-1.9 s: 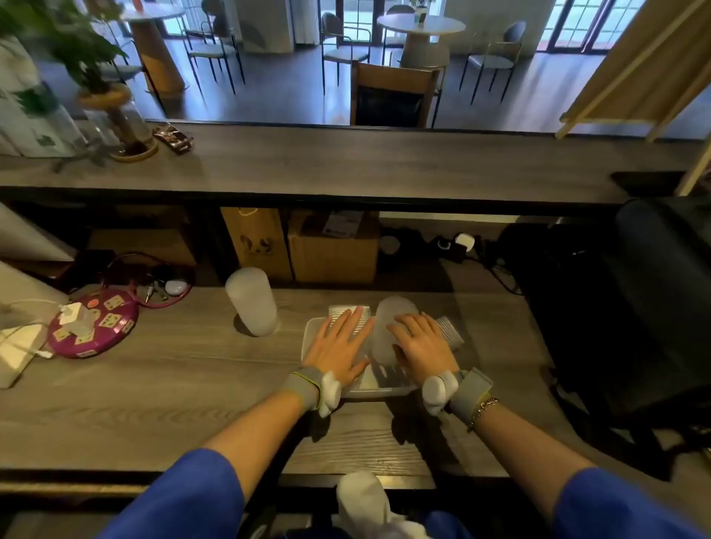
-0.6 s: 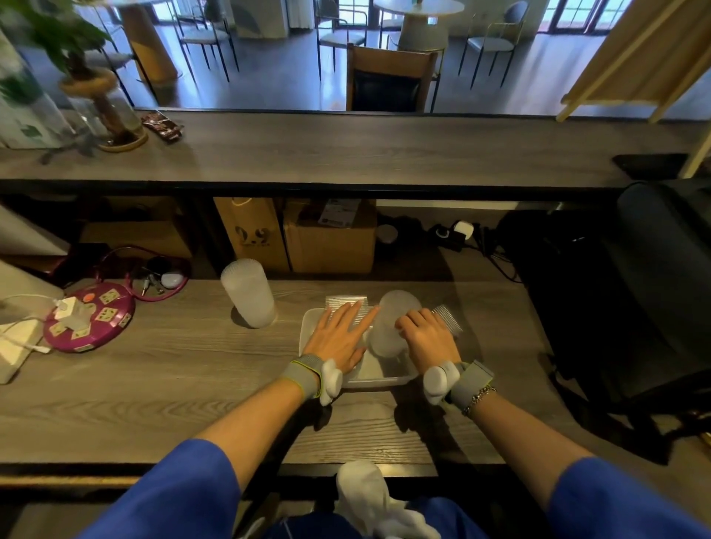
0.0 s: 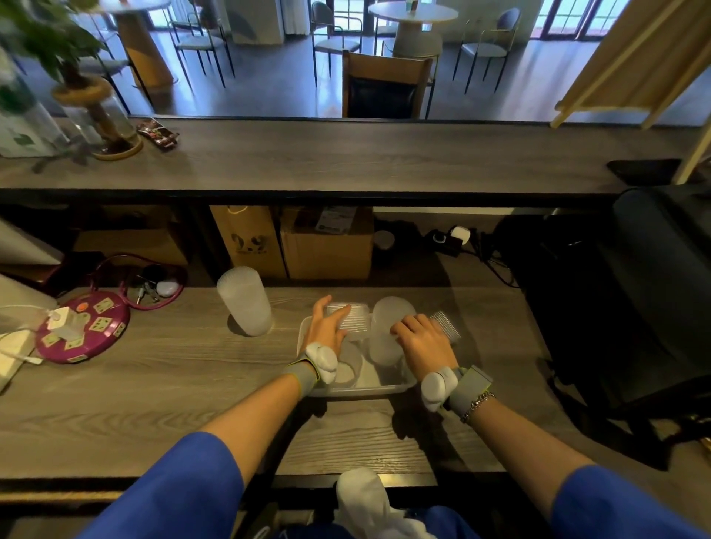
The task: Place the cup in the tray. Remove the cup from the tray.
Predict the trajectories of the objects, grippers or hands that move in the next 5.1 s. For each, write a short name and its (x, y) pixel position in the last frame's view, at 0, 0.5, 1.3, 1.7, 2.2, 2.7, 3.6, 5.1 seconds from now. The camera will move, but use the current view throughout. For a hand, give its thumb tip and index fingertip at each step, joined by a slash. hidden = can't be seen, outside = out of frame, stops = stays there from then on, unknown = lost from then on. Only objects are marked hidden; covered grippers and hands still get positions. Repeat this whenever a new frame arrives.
short ribbed clear cup: (350, 318) (342, 306) (340, 341) (338, 342) (335, 340) (323, 340) stops
short clear plastic cup: (345, 366) (345, 366) (349, 373) (348, 374) (346, 372) (343, 354) (364, 354) (360, 367)
left hand: (339, 333)/(344, 306) (332, 325)/(350, 297) (335, 380)/(357, 362) (332, 381)/(357, 360) (335, 376)/(354, 354) (341, 382)/(360, 361) (373, 380)/(398, 352) (327, 349)/(325, 351)
right hand: (399, 360)/(394, 336) (396, 349)/(393, 329) (366, 382)/(368, 365) (365, 379)/(367, 358) (351, 387)/(360, 349) (351, 388)/(362, 346) (421, 365)/(414, 367) unknown

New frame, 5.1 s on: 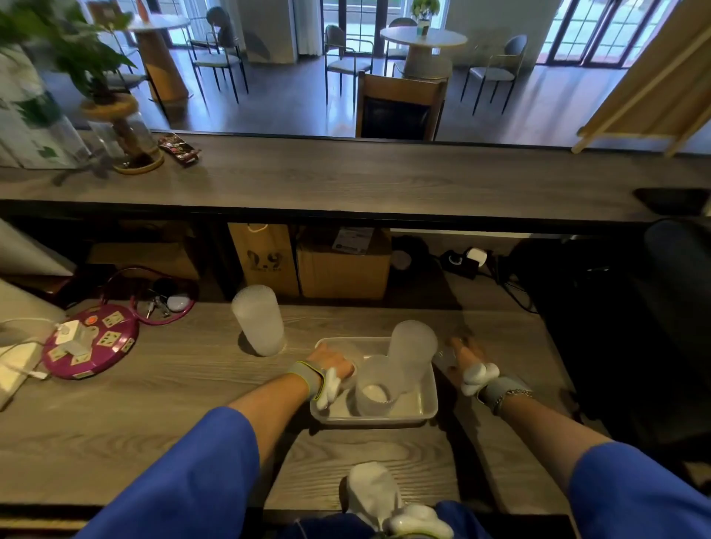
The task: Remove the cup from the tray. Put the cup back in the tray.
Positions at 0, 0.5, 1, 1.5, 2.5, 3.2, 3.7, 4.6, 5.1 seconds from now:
short ribbed clear cup: (343, 362) (346, 364) (378, 347) (383, 375) (379, 375) (375, 389) (375, 391) (380, 387) (380, 387)
short ribbed clear cup: hidden (453, 363) (457, 363) (470, 337) (430, 325) (386, 353) (384, 364) (381, 370) (382, 373)
left hand: (342, 372)/(340, 375) (344, 358)/(351, 351) (370, 343)/(373, 333) (381, 399)/(386, 383) (382, 394)/(375, 387) (381, 388)/(367, 345) (380, 396)/(370, 351) (383, 398)/(372, 350) (378, 369)/(372, 358)

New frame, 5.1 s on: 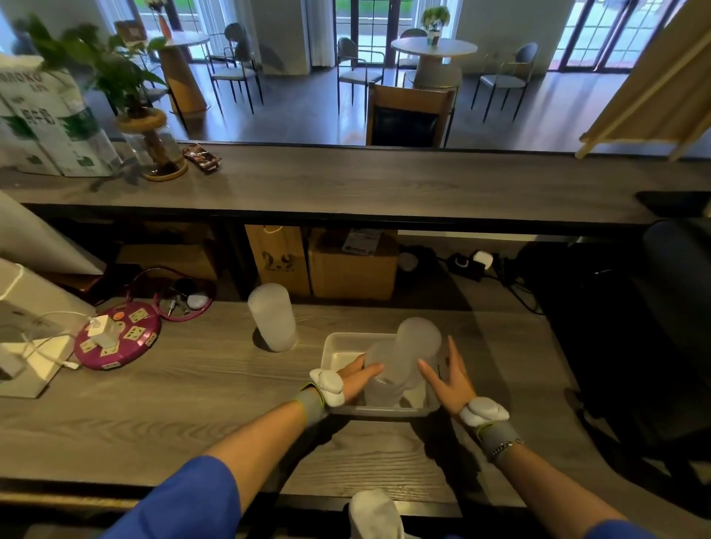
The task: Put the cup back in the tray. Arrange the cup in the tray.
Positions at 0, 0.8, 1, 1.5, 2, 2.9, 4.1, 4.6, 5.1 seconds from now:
tall frosted plastic cup: (273, 317) (273, 317) (273, 317) (275, 314) (274, 314) (355, 319) (356, 346) stops
left hand: (384, 363)/(378, 353) (345, 328)/(344, 332) (311, 309)/(307, 297) (282, 321)/(280, 279) (274, 322)/(284, 282) (353, 326)/(371, 286) (367, 382)/(374, 320) (376, 387)/(357, 312) (370, 391)/(360, 315)
right hand: (416, 363)/(447, 335) (416, 361)/(436, 339) (417, 360)/(435, 340) (408, 355)/(431, 329) (412, 342)/(439, 313) (415, 344)/(436, 318) (411, 358)/(435, 324) (401, 384)/(434, 329) (400, 382)/(432, 324)

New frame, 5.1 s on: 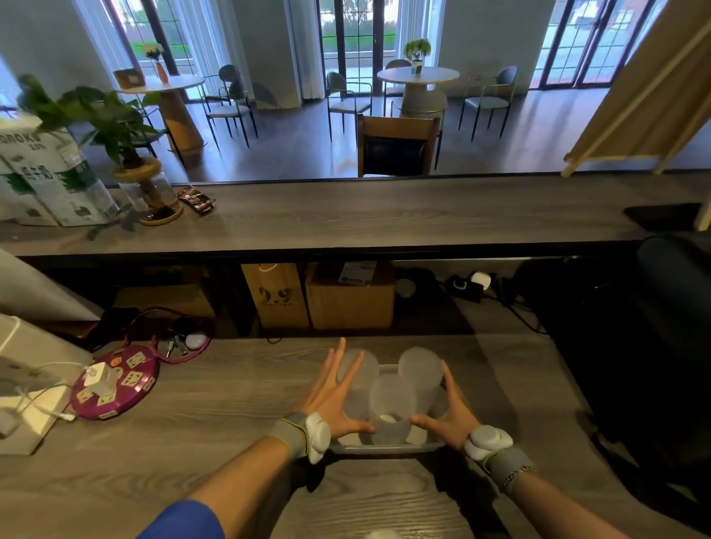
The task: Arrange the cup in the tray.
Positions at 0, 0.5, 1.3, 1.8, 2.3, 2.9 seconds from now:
left hand: (374, 429)/(360, 349) (345, 455)/(337, 390) (341, 481)/(351, 431) (351, 471)/(361, 421) (358, 478)/(364, 424) (359, 455)/(359, 415)
right hand: (405, 419)/(433, 354) (426, 456)/(441, 392) (422, 479)/(416, 418) (423, 486)/(417, 422) (427, 486)/(420, 424) (425, 458)/(422, 421)

